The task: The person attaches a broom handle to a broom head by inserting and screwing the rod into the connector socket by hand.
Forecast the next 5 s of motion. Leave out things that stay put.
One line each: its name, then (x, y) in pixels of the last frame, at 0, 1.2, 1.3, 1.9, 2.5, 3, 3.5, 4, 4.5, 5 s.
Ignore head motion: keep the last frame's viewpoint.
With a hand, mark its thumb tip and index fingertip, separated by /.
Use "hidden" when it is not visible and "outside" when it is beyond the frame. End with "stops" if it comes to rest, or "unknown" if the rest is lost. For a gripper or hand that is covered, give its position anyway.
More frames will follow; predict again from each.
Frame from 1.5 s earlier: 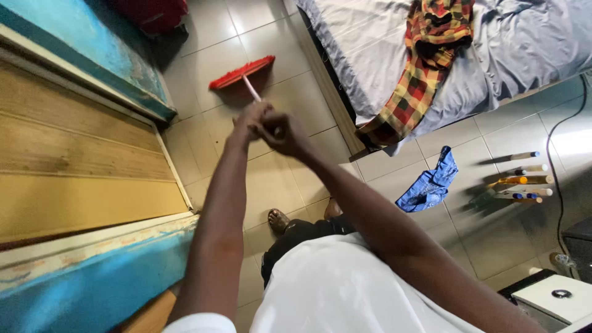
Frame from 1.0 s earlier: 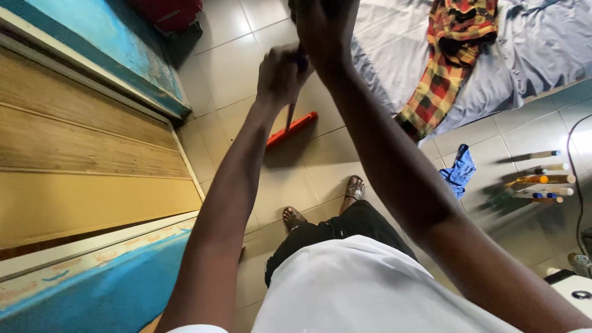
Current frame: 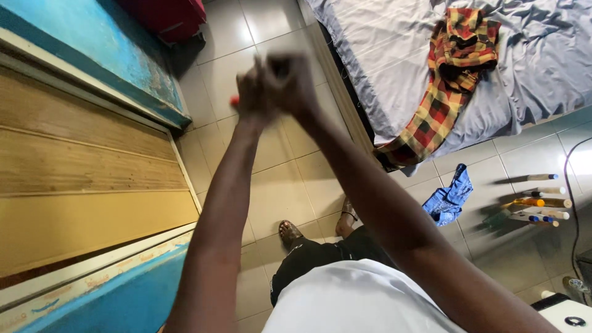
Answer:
broom with red head: (236, 100) (229, 143) (282, 147) (234, 115) (259, 196) (198, 136) (236, 205) (162, 178) (212, 206) (270, 170)
left hand: (285, 90)/(269, 62) (280, 125)/(266, 119) (288, 119)/(274, 124) (251, 127)/(243, 128) (264, 138)/(256, 143) (231, 146)/(231, 145) (242, 149)/(234, 157) (212, 140)/(191, 128) (243, 143)/(228, 147) (258, 142)/(248, 144)
right hand: (260, 57)/(270, 74) (245, 109)/(260, 126) (240, 69)/(261, 95) (213, 133)/(230, 143) (192, 83)/(226, 120) (201, 167)/(223, 170) (145, 127)/(188, 151) (158, 153)/(190, 164) (187, 141)/(216, 150) (213, 140)/(238, 149)

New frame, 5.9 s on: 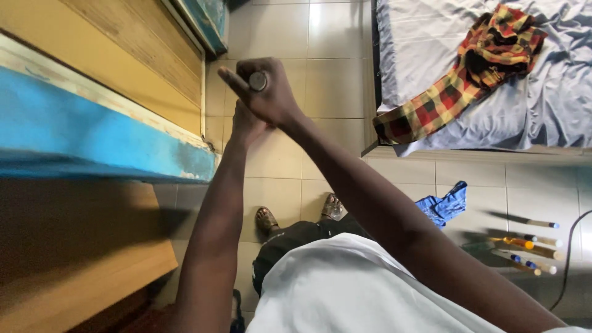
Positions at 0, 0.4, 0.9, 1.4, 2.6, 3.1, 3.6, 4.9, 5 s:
broom with red head: (258, 81) (270, 110) (255, 109) (199, 154) (246, 168) (256, 83) (301, 149) (347, 145) (300, 124)
left hand: (277, 113)/(265, 99) (258, 115)/(249, 101) (247, 118)/(241, 118) (247, 118)/(242, 116) (271, 110)/(265, 114) (277, 106)/(285, 99) (323, 117)/(313, 110) (368, 109)/(355, 108) (363, 104)/(351, 101)
right hand: (222, 72)/(251, 93) (194, 88)/(224, 108) (213, 92)/(239, 113) (200, 89)/(226, 109) (209, 35)/(225, 62) (252, 125)/(264, 133) (299, 32)/(321, 69) (401, 21)/(390, 70) (381, 30)/(374, 66)

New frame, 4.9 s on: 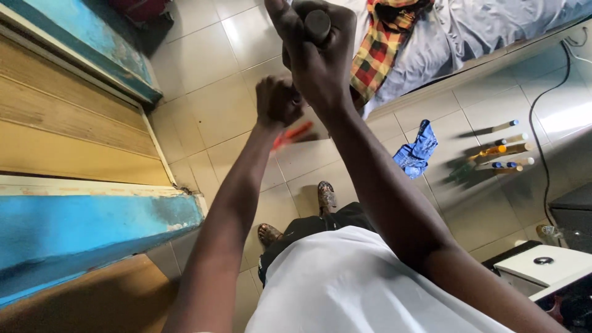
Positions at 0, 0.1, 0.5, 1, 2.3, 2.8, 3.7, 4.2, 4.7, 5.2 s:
broom with red head: (292, 135) (243, 132) (258, 78) (306, 136) (306, 163) (276, 132) (275, 139) (330, 194) (249, 152) (313, 201)
left hand: (303, 95)/(290, 98) (297, 92)/(285, 93) (286, 117)/(285, 107) (316, 97)/(307, 100) (325, 124)/(318, 120) (300, 143)/(299, 136) (293, 144)/(288, 141) (322, 153)/(312, 161) (271, 172)/(269, 168) (300, 159)/(292, 163)
right hand: (279, 6)/(292, 53) (270, 21)/(280, 55) (266, 121)/(280, 130) (304, 5)/(316, 55) (319, 67)/(314, 90) (283, 146)/(298, 163) (283, 166)/(290, 172) (316, 123)/(334, 151) (260, 205)/(277, 202) (265, 137)/(294, 156)

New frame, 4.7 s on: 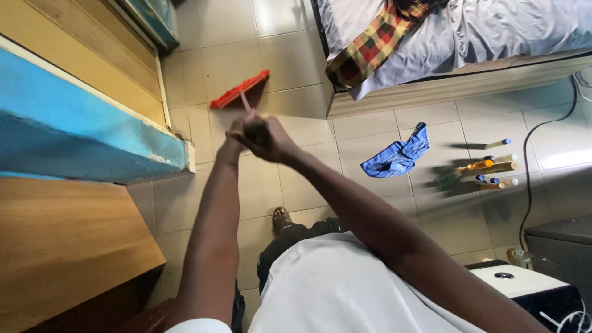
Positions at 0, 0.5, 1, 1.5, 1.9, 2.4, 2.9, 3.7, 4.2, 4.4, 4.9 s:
broom with red head: (240, 90) (285, 142) (220, 95) (215, 98) (213, 104) (217, 158) (189, 147) (247, 122) (203, 154) (252, 126) (198, 143)
left hand: (262, 124)/(261, 120) (288, 106)/(278, 108) (248, 115)/(241, 109) (253, 135)/(250, 128) (255, 135)/(251, 127) (258, 113)/(252, 117) (233, 108)/(219, 103) (259, 115)/(250, 113) (244, 132)/(235, 133) (260, 117)/(254, 129) (234, 136)/(227, 133)
right hand: (234, 135)/(252, 139) (238, 38)/(267, 73) (228, 128)/(242, 131) (235, 151)/(251, 151) (235, 149)/(253, 150) (210, 101)/(243, 110) (203, 107)/(228, 109) (211, 71)/(242, 96) (218, 122)/(234, 139) (214, 78)/(239, 103) (209, 132)/(224, 140)

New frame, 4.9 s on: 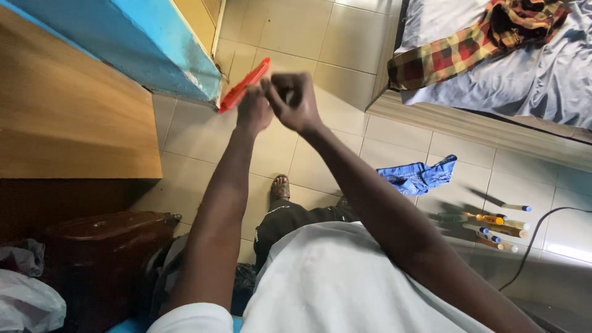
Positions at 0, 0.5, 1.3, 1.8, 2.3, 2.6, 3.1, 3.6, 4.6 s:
broom with red head: (244, 85) (289, 131) (267, 116) (284, 62) (299, 74) (351, 98) (360, 37) (366, 104) (343, 109)
left hand: (278, 95)/(272, 89) (305, 91)/(294, 95) (321, 83)/(315, 76) (339, 64)/(333, 53) (354, 72)/(354, 63) (387, 67)/(379, 65) (370, 82)/(374, 72) (399, 78)/(378, 79) (380, 64)/(367, 62)
right hand: (264, 77)/(273, 91) (276, 3)/(295, 46) (293, 34)/(314, 63) (328, 21)/(333, 37) (363, 5)/(367, 44) outside/(418, 9) (360, 64)/(366, 84) outside/(432, 11) outside

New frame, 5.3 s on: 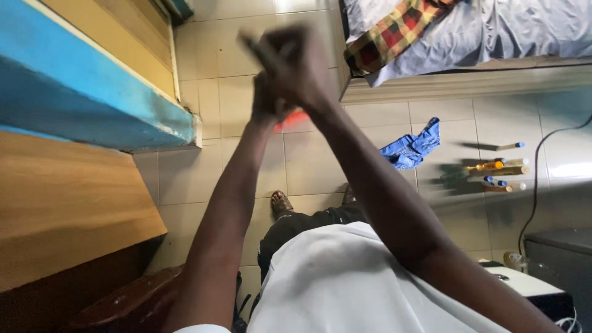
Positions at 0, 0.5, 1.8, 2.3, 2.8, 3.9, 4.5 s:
broom with red head: (290, 119) (220, 110) (222, 105) (285, 116) (303, 180) (298, 206) (182, 163)
left hand: (293, 98)/(290, 94) (281, 72)/(263, 64) (250, 109)/(237, 106) (284, 108)/(274, 109) (311, 124)/(297, 125) (283, 129)/(281, 140) (216, 131)/(203, 128)
right hand: (248, 37)/(268, 50) (236, 45)/(247, 66) (203, 115)/(220, 126) (267, 82)/(299, 98) (322, 126)/(326, 113) (272, 120)/(304, 122) (208, 130)/(221, 132)

